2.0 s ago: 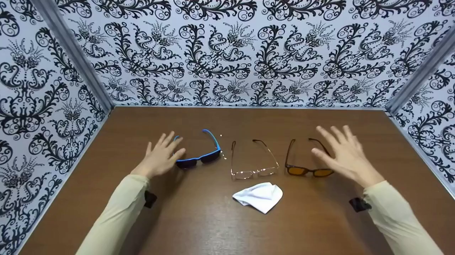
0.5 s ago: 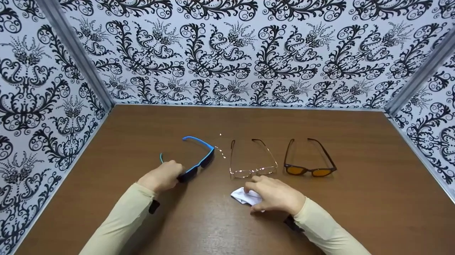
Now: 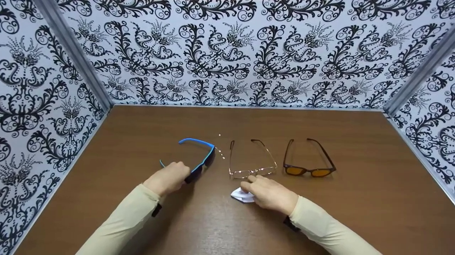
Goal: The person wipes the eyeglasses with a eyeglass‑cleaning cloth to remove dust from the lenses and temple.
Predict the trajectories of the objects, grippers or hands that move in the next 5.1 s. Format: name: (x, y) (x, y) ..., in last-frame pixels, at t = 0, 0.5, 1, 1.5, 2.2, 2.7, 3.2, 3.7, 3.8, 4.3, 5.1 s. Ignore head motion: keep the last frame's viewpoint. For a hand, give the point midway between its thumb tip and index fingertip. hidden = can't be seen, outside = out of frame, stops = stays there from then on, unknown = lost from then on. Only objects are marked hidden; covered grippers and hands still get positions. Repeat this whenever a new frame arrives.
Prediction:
blue-framed sunglasses: (202, 164) (208, 139) (233, 126) (262, 125) (268, 129) (270, 130) (266, 135) (264, 134) (266, 137) (262, 135) (266, 137)
white cleaning cloth: (244, 196) (248, 178) (254, 152) (263, 144) (263, 149) (264, 145) (273, 143) (270, 156) (270, 149) (266, 156) (269, 148)
left hand: (182, 181) (189, 164) (223, 154) (252, 156) (259, 158) (259, 162) (256, 162) (255, 161) (256, 163) (250, 162) (254, 165)
right hand: (253, 197) (254, 182) (260, 157) (262, 141) (262, 150) (264, 147) (270, 144) (267, 156) (268, 150) (265, 157) (269, 149)

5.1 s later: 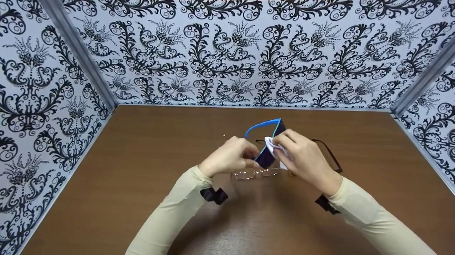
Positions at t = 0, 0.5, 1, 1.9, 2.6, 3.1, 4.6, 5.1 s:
blue-framed sunglasses: (272, 138) (270, 136) (266, 136) (268, 138) (264, 142) (267, 146) stops
white cleaning cloth: (274, 149) (273, 146) (268, 152) (264, 150) (287, 149) (280, 142) (285, 152) (280, 152)
left hand: (260, 166) (258, 166) (255, 165) (257, 164) (249, 169) (249, 171) (247, 167) (248, 166)
right hand: (275, 150) (276, 150) (272, 155) (267, 154) (288, 143) (280, 139) (285, 151) (282, 151)

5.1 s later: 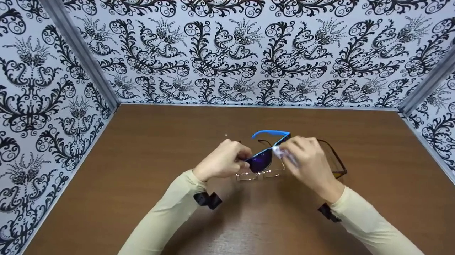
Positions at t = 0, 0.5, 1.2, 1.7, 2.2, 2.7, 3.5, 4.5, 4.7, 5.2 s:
blue-framed sunglasses: (271, 149) (275, 151) (278, 149) (278, 151) (270, 135) (278, 129) (277, 133) (277, 141) stops
white cleaning cloth: (282, 153) (295, 144) (294, 145) (299, 153) (286, 160) (279, 152) (276, 146) (263, 158) (269, 145) (269, 146)
left hand: (250, 168) (252, 170) (254, 169) (255, 170) (257, 158) (265, 150) (259, 154) (261, 161) (262, 164) (264, 164)
right hand: (284, 152) (294, 143) (295, 144) (300, 144) (287, 154) (286, 146) (279, 143) (263, 154) (272, 146) (272, 148)

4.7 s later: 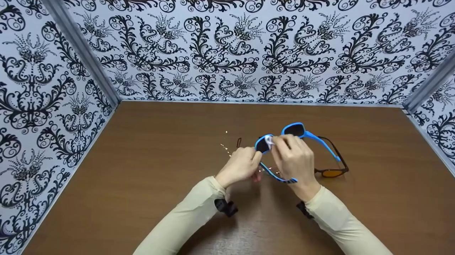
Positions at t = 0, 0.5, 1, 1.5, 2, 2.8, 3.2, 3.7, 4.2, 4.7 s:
white cleaning cloth: (269, 142) (269, 144) (266, 151) (263, 156) (261, 150) (270, 147) (266, 161) (278, 157) (287, 148) (295, 133)
right hand: (272, 144) (272, 146) (271, 152) (266, 156) (265, 154) (272, 149) (267, 158) (279, 147) (286, 139) (298, 136)

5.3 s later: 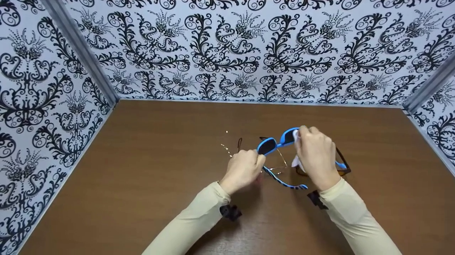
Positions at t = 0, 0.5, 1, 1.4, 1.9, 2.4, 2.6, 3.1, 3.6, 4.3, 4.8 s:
blue-framed sunglasses: (279, 145) (280, 144) (281, 142) (282, 143) (282, 144) (278, 143) (281, 144) (283, 134) (263, 127) (247, 118) (247, 116)
white cleaning cloth: (296, 149) (295, 156) (293, 147) (304, 143) (298, 153) (290, 147) (299, 151) (295, 140) (282, 150) (313, 136) (299, 148)
left hand: (259, 163) (260, 164) (261, 164) (262, 165) (262, 168) (260, 167) (261, 167) (268, 161) (251, 152) (234, 143) (234, 143)
right hand: (301, 138) (293, 142) (294, 137) (306, 132) (300, 140) (292, 137) (299, 137) (306, 131) (290, 140) (329, 126) (311, 138)

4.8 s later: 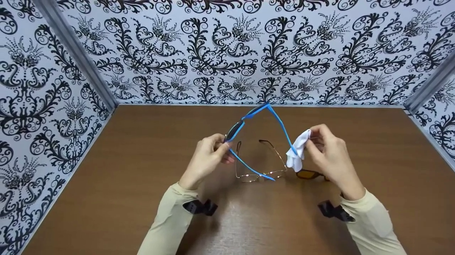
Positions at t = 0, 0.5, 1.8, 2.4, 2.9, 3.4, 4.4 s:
blue-framed sunglasses: (245, 119) (256, 128) (246, 121) (244, 120) (251, 127) (263, 140) (241, 118)
white cleaning cloth: (298, 151) (298, 146) (292, 156) (292, 157) (292, 151) (296, 143) (288, 158)
left hand: (232, 147) (241, 155) (231, 147) (230, 147) (236, 153) (243, 163) (227, 146)
right hand: (310, 140) (308, 137) (299, 145) (297, 145) (301, 141) (306, 135) (293, 147)

